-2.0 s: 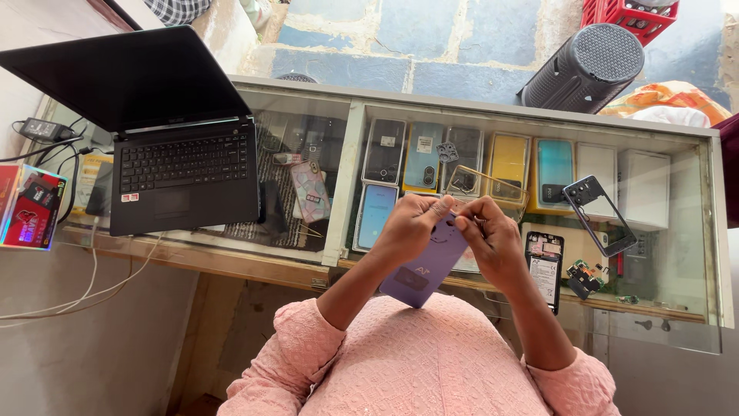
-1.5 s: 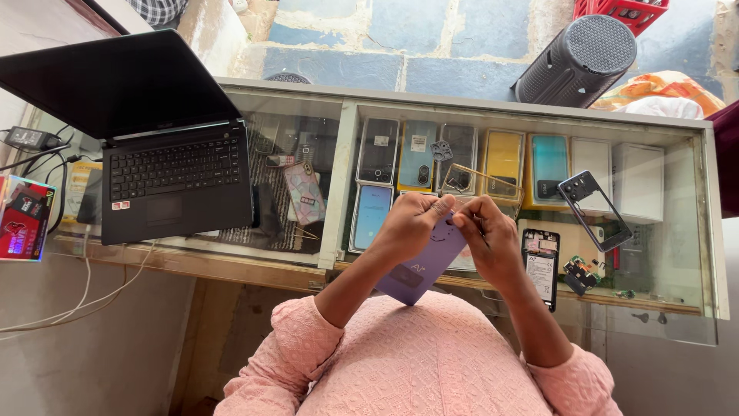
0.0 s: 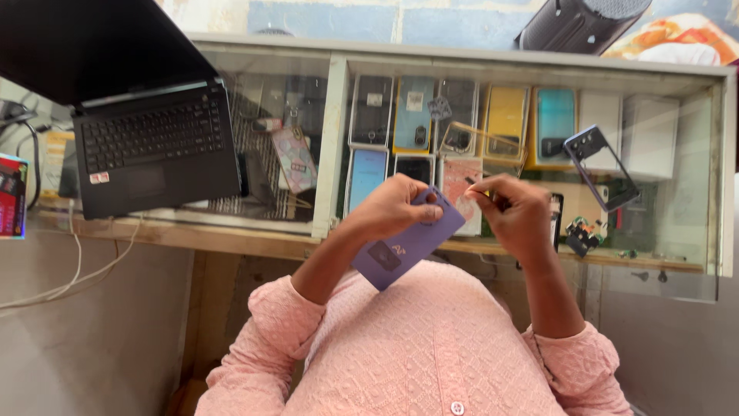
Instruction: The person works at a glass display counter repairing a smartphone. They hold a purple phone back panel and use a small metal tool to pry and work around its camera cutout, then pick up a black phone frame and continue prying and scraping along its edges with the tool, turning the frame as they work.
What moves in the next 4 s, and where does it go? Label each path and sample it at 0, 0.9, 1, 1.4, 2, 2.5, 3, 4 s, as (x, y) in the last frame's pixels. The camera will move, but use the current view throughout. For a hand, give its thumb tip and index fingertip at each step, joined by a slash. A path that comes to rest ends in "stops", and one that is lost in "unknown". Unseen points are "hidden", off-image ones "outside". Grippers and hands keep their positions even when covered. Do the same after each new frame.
purple phone back panel with black inner side: (408, 239) (410, 251) (410, 251) (405, 259) stops
small thin metal pry tool: (485, 194) (469, 215) (471, 216) (466, 219) (459, 224) (472, 228) hidden hidden
left hand: (441, 213)/(440, 213) (448, 228)/(441, 228) (449, 228)/(442, 227) (445, 244)/(438, 241) (440, 240)/(432, 237) stops
right hand: (472, 192)/(475, 191) (454, 209)/(460, 223) (453, 209)/(462, 222) (444, 220)/(454, 234) (443, 220)/(446, 223) (447, 226)/(451, 225) (440, 215)/(446, 224) (445, 220)/(449, 228)

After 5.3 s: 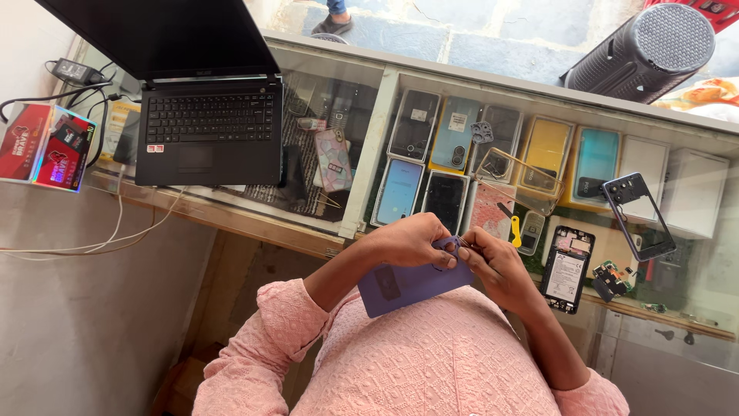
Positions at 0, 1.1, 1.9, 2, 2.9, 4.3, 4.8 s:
small thin metal pry tool: hidden hidden hidden hidden hidden (484, 248) (499, 244)
right hand: (460, 246)/(464, 254) (458, 238)/(457, 251) (460, 246)/(459, 259) (459, 247)/(459, 256) (465, 242)/(465, 252) (464, 248)/(468, 247) (479, 244)/(484, 244)

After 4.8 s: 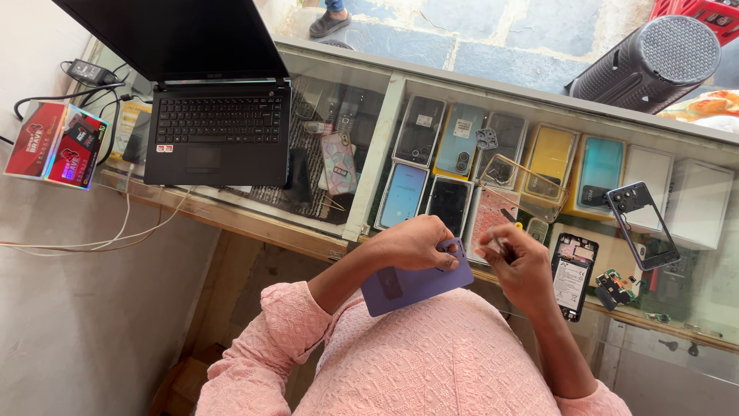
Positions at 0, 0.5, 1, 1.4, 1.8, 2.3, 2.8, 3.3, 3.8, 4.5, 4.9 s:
purple phone back panel with black inner side: (416, 278) (422, 284) (417, 287) (422, 286) (418, 289) (419, 291) (416, 289) (430, 278) (437, 275) (440, 266) (437, 254)
small thin metal pry tool: (500, 245) (490, 254) (480, 263) hidden hidden hidden hidden (495, 251) (497, 250) hidden hidden
left hand: (454, 267)/(450, 259) (460, 275)/(446, 270) (457, 281)/(453, 273) (459, 279)/(445, 273) (455, 287)/(448, 276) (458, 291)/(446, 279) (454, 291)/(445, 275) (461, 268)/(454, 261) (466, 259)/(467, 254) (468, 247)/(458, 249) (456, 224)/(455, 234)
right hand: (481, 245)/(485, 245) (468, 252)/(467, 259) (465, 270)/(463, 266) (468, 254)/(467, 263) (465, 258)/(468, 267) (464, 255)/(469, 271) (466, 266)/(471, 274) (479, 256)/(479, 261) (480, 254)/(480, 257) (480, 250)/(481, 260) (479, 243)/(476, 250)

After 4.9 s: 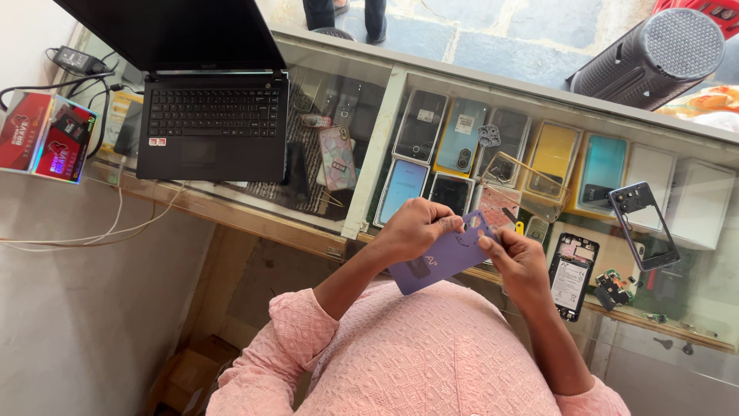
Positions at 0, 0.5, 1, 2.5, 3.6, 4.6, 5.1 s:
purple phone back panel with black inner side: (440, 252) (441, 238) (438, 264) (449, 269) (443, 260) (435, 264) (436, 265)
small thin metal pry tool: hidden (508, 219) (505, 232) (514, 227) (503, 232) stops
left hand: (461, 221)/(460, 232) (438, 215)/(457, 211) (454, 239)/(457, 245) (483, 235)/(471, 241) (476, 225)/(463, 235) (466, 228)/(461, 238) (469, 229)/(464, 236)
right hand: (483, 241)/(480, 248) (491, 222)/(482, 225) (485, 232)/(480, 238) (491, 227)/(486, 225) (486, 227)/(487, 235) (484, 244)/(483, 248) (487, 241)/(485, 245)

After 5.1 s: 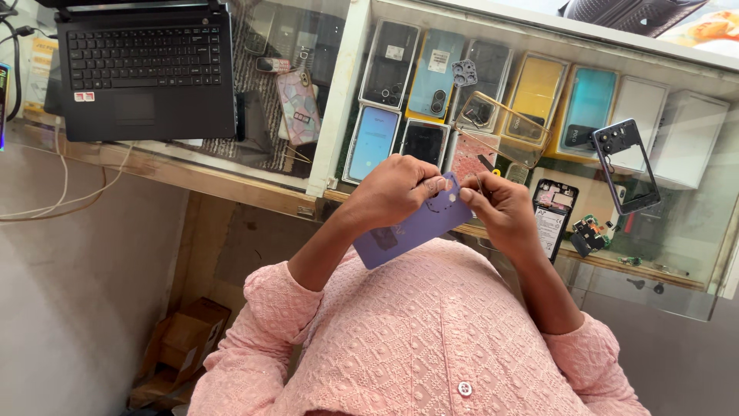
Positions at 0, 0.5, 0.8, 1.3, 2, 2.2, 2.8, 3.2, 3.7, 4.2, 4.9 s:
purple phone back panel with black inner side: (411, 221) (410, 222) (413, 225) (411, 224) (408, 225) (410, 229) (407, 225) (406, 227) (401, 222) (406, 217) (429, 192)
small thin metal pry tool: (480, 186) hidden hidden hidden hidden hidden hidden (469, 182) (471, 180) (474, 170) (489, 170)
left hand: (444, 180)/(440, 189) (444, 184)/(439, 193) (449, 186)/(444, 191) (448, 188)/(437, 196) (446, 190)/(439, 196) (448, 190)/(440, 197) (441, 188)/(434, 197) (436, 186)/(432, 196) (437, 186)/(429, 197) (437, 190)/(431, 195) (445, 169)/(437, 172)
right hand: (465, 193)/(463, 196) (460, 184)/(461, 193) (453, 176)/(467, 193) (459, 187)/(462, 197) (454, 186)/(460, 198) (452, 178)/(460, 199) (454, 184)/(452, 191) (453, 183)/(450, 182) (457, 190)/(447, 189) (458, 177)/(449, 183) (460, 174)/(461, 176)

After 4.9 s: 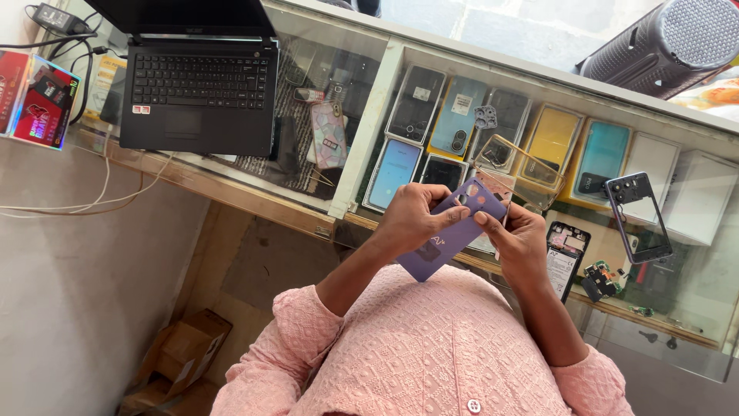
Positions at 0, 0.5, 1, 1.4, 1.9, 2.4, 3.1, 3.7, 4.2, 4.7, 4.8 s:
purple phone back panel with black inner side: (449, 230) (446, 231) (445, 230) (442, 231) (437, 232) (436, 232) (429, 229) (442, 222) (437, 223) (451, 229) (451, 229)
small thin metal pry tool: (506, 215) (503, 216) (501, 217) (496, 218) (495, 222) (491, 224) (508, 206) (512, 203) (504, 198) (518, 197) (520, 193)
left hand: (466, 211)/(458, 212) (454, 215)/(457, 212) (456, 209)/(452, 212) (461, 209)/(449, 212) (451, 219)/(454, 212) (460, 214)/(448, 214) (451, 190)/(444, 228) (434, 186)/(467, 202) (445, 211)/(470, 196) stops
right hand: (479, 217)/(479, 218) (476, 216)/(476, 216) (472, 218)/(471, 214) (469, 219)/(468, 215) (466, 221)/(467, 220) (462, 222)/(462, 222) (479, 213)/(489, 180) (482, 206)/(484, 203) (478, 199)/(475, 198) (494, 189)/(490, 187) (495, 190)/(490, 185)

